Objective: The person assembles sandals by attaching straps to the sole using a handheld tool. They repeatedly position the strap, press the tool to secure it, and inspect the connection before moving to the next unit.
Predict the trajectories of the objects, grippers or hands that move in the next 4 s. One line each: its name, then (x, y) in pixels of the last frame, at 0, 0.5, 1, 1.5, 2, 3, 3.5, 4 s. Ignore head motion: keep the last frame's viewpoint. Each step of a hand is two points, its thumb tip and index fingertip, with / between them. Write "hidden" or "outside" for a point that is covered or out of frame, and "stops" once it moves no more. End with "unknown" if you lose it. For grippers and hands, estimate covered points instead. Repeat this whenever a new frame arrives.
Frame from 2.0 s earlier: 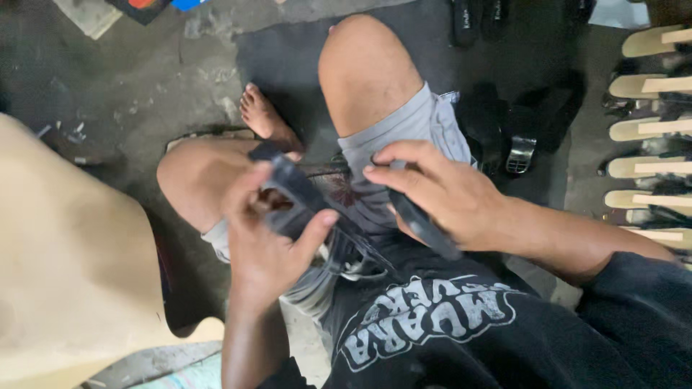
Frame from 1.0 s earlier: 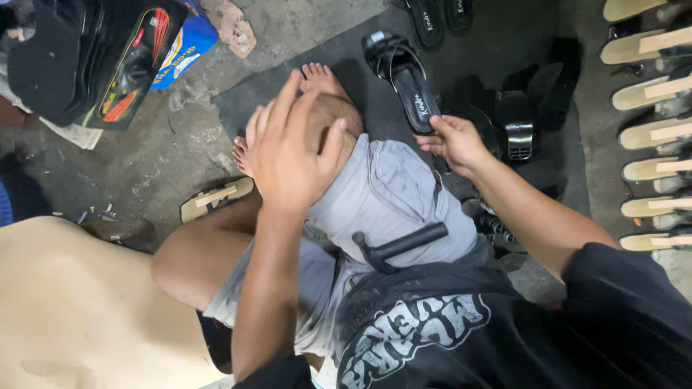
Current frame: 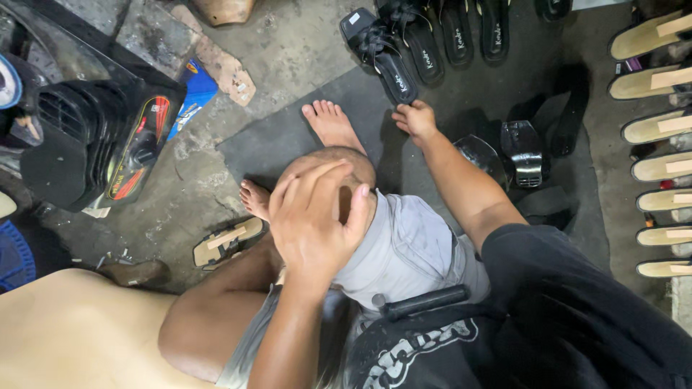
black strappy sandal: (381, 59) (332, 115) (332, 115) (332, 115) hidden hidden hidden hidden
stack of black soles: (70, 143) (70, 143) (117, 131) (80, 149) hidden hidden hidden hidden
left hand: (363, 183)/(347, 167) (209, 144)/(159, 114) (153, 171)/(45, 148) (77, 178)/(26, 191) (44, 151)/outside (48, 170)/(38, 188) unknown
right hand: (394, 97)/(394, 94) (325, 13)/(325, 10) (148, 131)/(52, 95) (96, 127)/(53, 112) (52, 45)/outside (76, 101)/outside unknown

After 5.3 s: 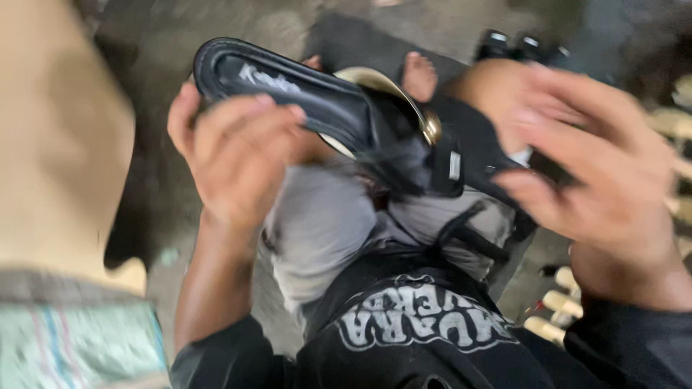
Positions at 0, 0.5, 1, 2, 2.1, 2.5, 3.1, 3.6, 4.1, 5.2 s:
black rubber sole: (481, 151) (481, 151) (481, 151) (481, 151) (481, 151) (524, 220) (585, 284) (461, 276) (425, 273) (402, 255)
black sandal upper with tan underside: (330, 113) outside hidden hidden hidden (453, 135) (405, 222) (404, 225) (402, 244) (399, 243)
left hand: (292, 133)/(280, 147) (407, 10)/outside (441, 24)/outside outside outside (436, 87)/(431, 14) (399, 228)/(388, 172) (366, 226)/(389, 182) (373, 247)/(397, 199) (379, 229)/(371, 190)
right hand: (518, 176)/(531, 135) (547, 55)/(562, 17) outside unknown

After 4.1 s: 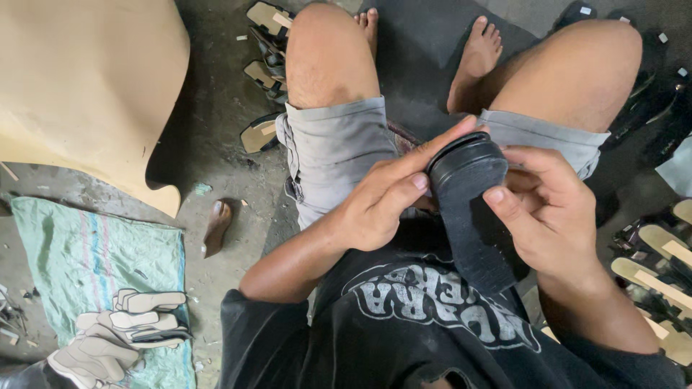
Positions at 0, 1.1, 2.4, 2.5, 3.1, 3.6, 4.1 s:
black rubber sole: (474, 214) (446, 199) (503, 157) (507, 159) (498, 164) (483, 151) (481, 142)
black sandal upper with tan underside: (454, 178) (447, 188) (495, 123) (506, 116) (500, 147) (483, 141) (479, 137)
left hand: (422, 176)/(457, 129) (430, 163)/(427, 120) (477, 178)/(455, 121) (485, 153)/(475, 84) (464, 141)/(465, 109) (458, 108)/(455, 104) (480, 80)/(480, 52)
right hand: (492, 192)/(501, 156) (475, 237)/(485, 192) (542, 134)/(573, 103) (544, 133)/(570, 103) (541, 134)/(568, 120) (529, 115)/(539, 109) (523, 100)/(534, 87)

